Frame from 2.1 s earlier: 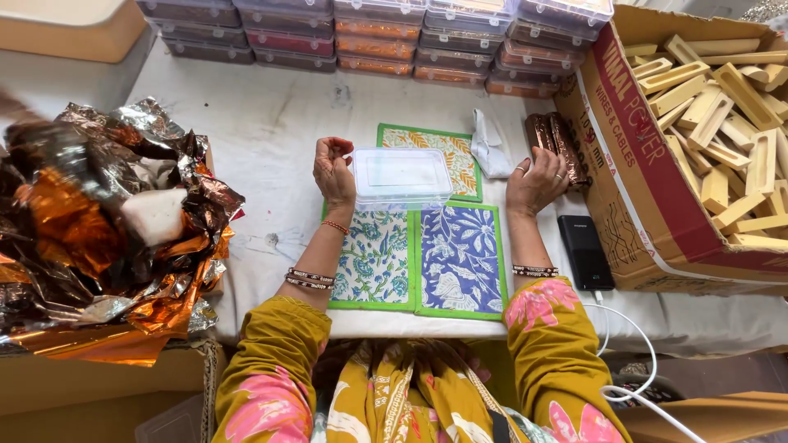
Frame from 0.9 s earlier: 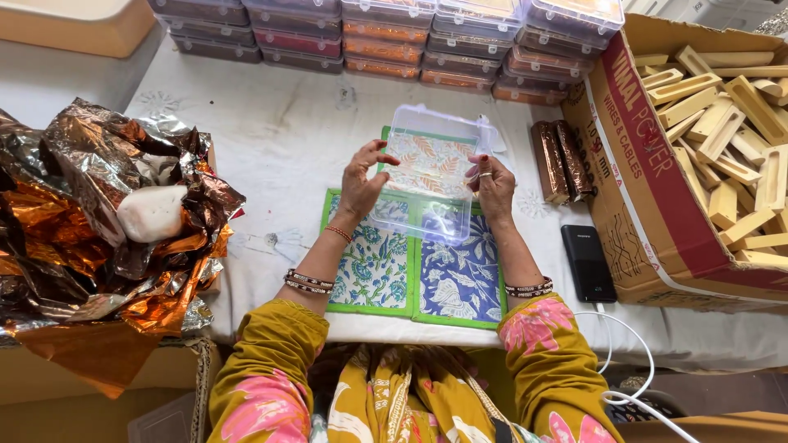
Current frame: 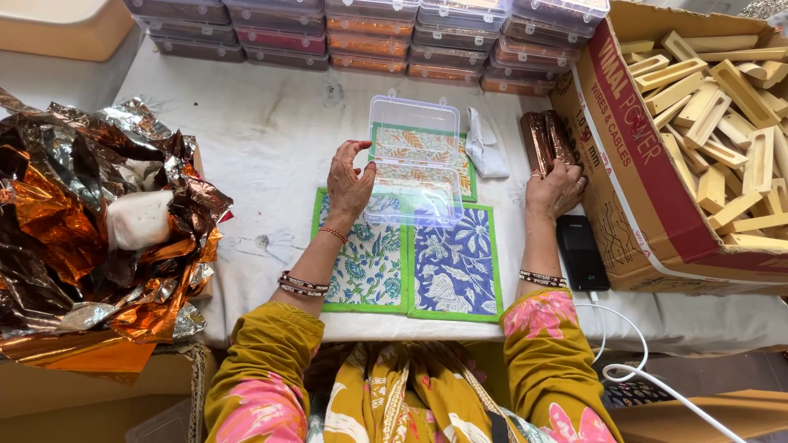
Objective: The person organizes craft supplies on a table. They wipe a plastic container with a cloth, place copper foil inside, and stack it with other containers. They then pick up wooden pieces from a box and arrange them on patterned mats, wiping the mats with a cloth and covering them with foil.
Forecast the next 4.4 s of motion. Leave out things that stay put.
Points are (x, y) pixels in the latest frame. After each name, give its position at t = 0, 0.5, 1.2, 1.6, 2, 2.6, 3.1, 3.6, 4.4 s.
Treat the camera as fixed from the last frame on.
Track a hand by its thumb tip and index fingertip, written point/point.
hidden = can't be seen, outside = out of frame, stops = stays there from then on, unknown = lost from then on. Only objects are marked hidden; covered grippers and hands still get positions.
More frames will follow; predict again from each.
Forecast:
copper foil-wrapped bar: (537, 145) (541, 145) (423, 188) (423, 200) (425, 201) (423, 206) (421, 206) (424, 207) (412, 211)
left hand: (371, 165)/(371, 145) (370, 164)/(370, 145) (368, 152)/(369, 145) (394, 175)/(393, 169) (409, 214)/(404, 189) (403, 199)/(399, 196) (402, 196)/(401, 191) (401, 195)/(401, 193) (393, 174)/(396, 161)
right hand: (534, 174)/(559, 160) (540, 168)/(551, 161) (464, 169)/(460, 167) (451, 179)/(446, 183) (447, 181)/(442, 185) (439, 178)/(447, 185) (432, 176)/(446, 192) (463, 182)/(464, 180) (456, 185)/(460, 186)

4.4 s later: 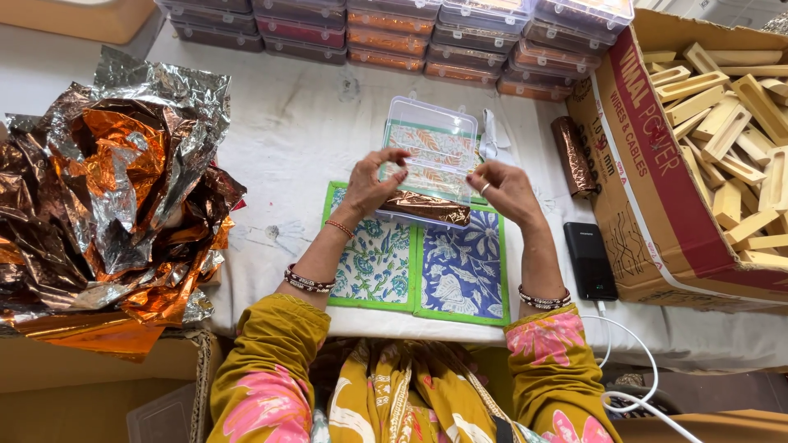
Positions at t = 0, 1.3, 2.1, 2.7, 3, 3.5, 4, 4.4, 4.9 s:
copper foil-wrapped bar: (574, 155) (574, 151) (570, 152) (568, 151) (568, 151) (533, 145) (538, 146) (538, 149) (486, 119)
left hand: (405, 172)/(409, 160) (387, 159)/(382, 140) (389, 160)/(382, 141) (391, 162)/(381, 141) (390, 162)/(381, 141) (391, 164)/(382, 142) (392, 164)/(382, 142) (389, 160)/(381, 140) (388, 149)/(376, 128)
right hand: (468, 187)/(471, 188) (566, 165)/(586, 153) (553, 181)/(572, 168) (557, 182)/(569, 167) (564, 188)/(568, 168) (545, 168)/(548, 157) (544, 166)/(555, 162) (540, 177)/(556, 157) (515, 158)/(516, 142)

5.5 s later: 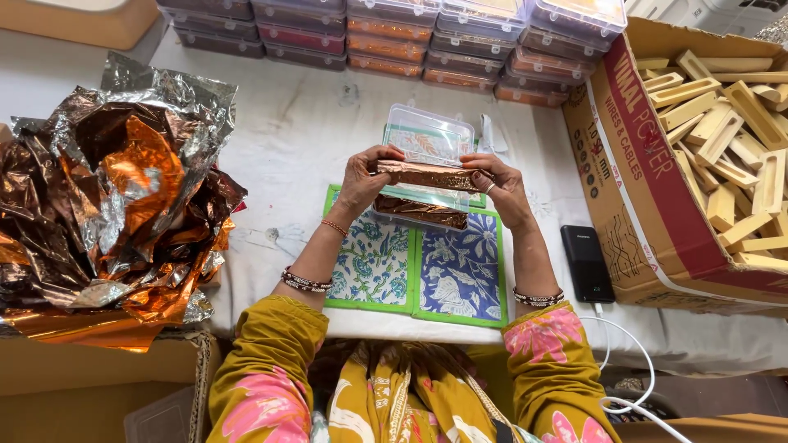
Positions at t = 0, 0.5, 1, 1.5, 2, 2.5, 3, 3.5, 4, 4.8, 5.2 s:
clear plastic hinged container: (425, 175) (425, 175) (425, 175) (425, 175) (425, 175) (425, 175) (423, 173) (425, 171) (423, 173) (420, 194) (420, 194)
copper foil-wrapped bar: (427, 175) (430, 164) (428, 168) (432, 169) (426, 184) stops
left hand: (390, 176)/(403, 161) (406, 171)/(399, 147) (399, 160)/(392, 154) (408, 174)/(390, 159) (404, 184)/(388, 168) (397, 180)/(389, 166) (391, 158)/(375, 135) (394, 183)/(379, 134) (393, 181)/(376, 133) (401, 182)/(397, 155) (398, 174)/(386, 154)
right hand: (472, 176)/(466, 165) (469, 175)/(467, 157) (463, 187)/(464, 161) (469, 181)/(466, 160) (468, 183)/(464, 180) (458, 182)/(460, 185) (468, 162)/(477, 163) (461, 193)/(488, 145) (455, 189)/(471, 157) (446, 180)/(448, 168) (450, 175)/(459, 177)

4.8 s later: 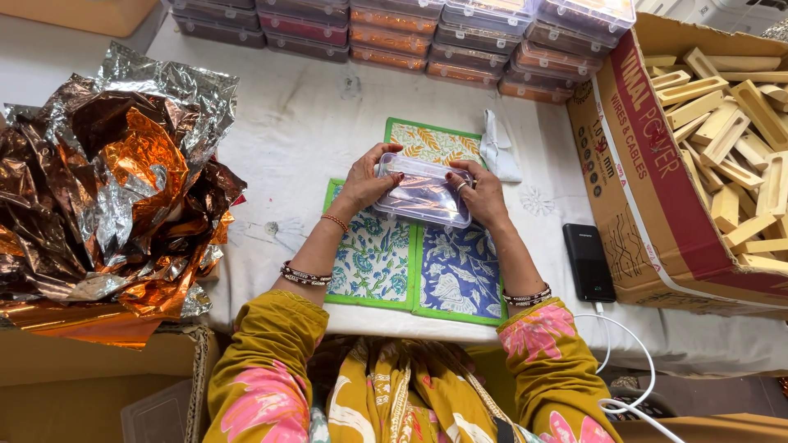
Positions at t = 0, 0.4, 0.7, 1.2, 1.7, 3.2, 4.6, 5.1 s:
clear plastic hinged container: (422, 191) (423, 191) (422, 192) (410, 162) (429, 145) (460, 32) outside outside
copper foil-wrapped bar: (419, 203) (420, 204) (418, 211) (412, 181) (429, 164) (442, 68) hidden hidden
copper foil-wrapped bar: (424, 185) (424, 184) (423, 187) (410, 154) (429, 139) (441, 39) hidden hidden
left hand: (404, 178)/(400, 151) (401, 169)/(388, 148) (402, 160)/(397, 145) (365, 132)/(376, 130) (397, 153)/(381, 132) (395, 59)/(385, 42) outside outside
right hand: (449, 177)/(452, 165) (453, 171)/(462, 174) (458, 164)/(463, 167) (461, 162)/(453, 153) (473, 155)/(467, 149) (434, 163)/(439, 168) (431, 185)/(436, 182) (429, 179)/(434, 184)

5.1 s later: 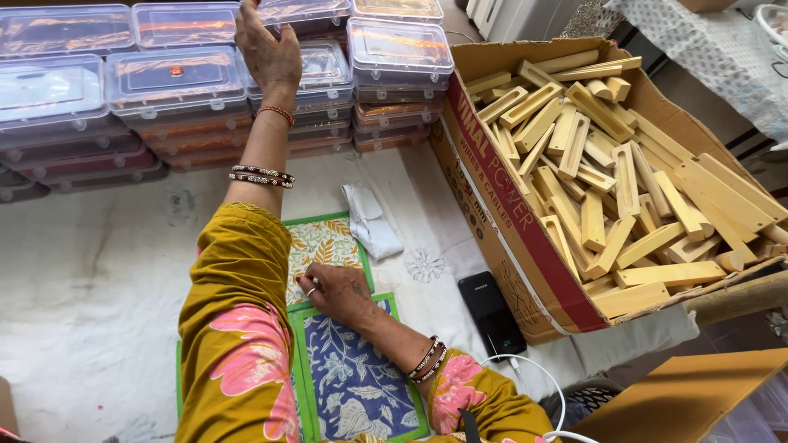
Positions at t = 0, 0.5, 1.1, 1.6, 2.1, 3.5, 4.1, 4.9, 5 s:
clear plastic hinged container: (299, 10) (297, 11) (303, 13) (283, 49) stops
left hand: (285, 28)/(260, 1) (312, 61)/(296, 2) (293, 57)/(292, 16) (318, 90)/(315, 64) (308, 321)/(303, 276) (255, 344)/(249, 322) (254, 353)/(248, 333) (248, 352)/(242, 330) (247, 352)/(240, 331)
right hand: (300, 281)/(309, 281) (307, 286)/(316, 280) (312, 282)/(316, 274) (309, 272)/(318, 275) (326, 262)/(335, 264) outside (600, 236)/(605, 217) (598, 212)/(624, 204) (592, 210)/(612, 196)

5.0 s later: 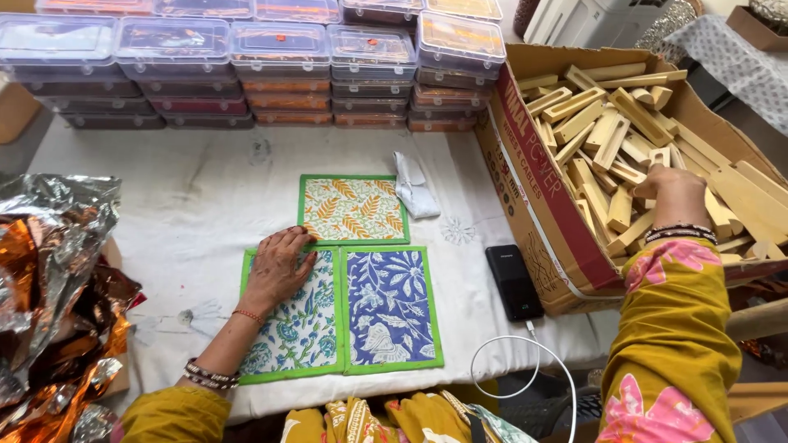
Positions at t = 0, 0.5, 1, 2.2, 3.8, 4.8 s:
pair of slotted wooden pieces: (660, 162) (653, 124) (609, 135) (623, 133) (694, 403) (356, 269)
left hand: (314, 255)/(311, 239) (316, 255)/(311, 239) (316, 253)/(312, 237) (319, 255)/(314, 239) (326, 253)/(322, 239) (278, 215)/(294, 206)
right hand: (636, 193)/(658, 183) (647, 141)/(659, 154) (576, 171)/(607, 142) (612, 161)/(637, 142) outside/(722, 436) (384, 296)/(385, 287)

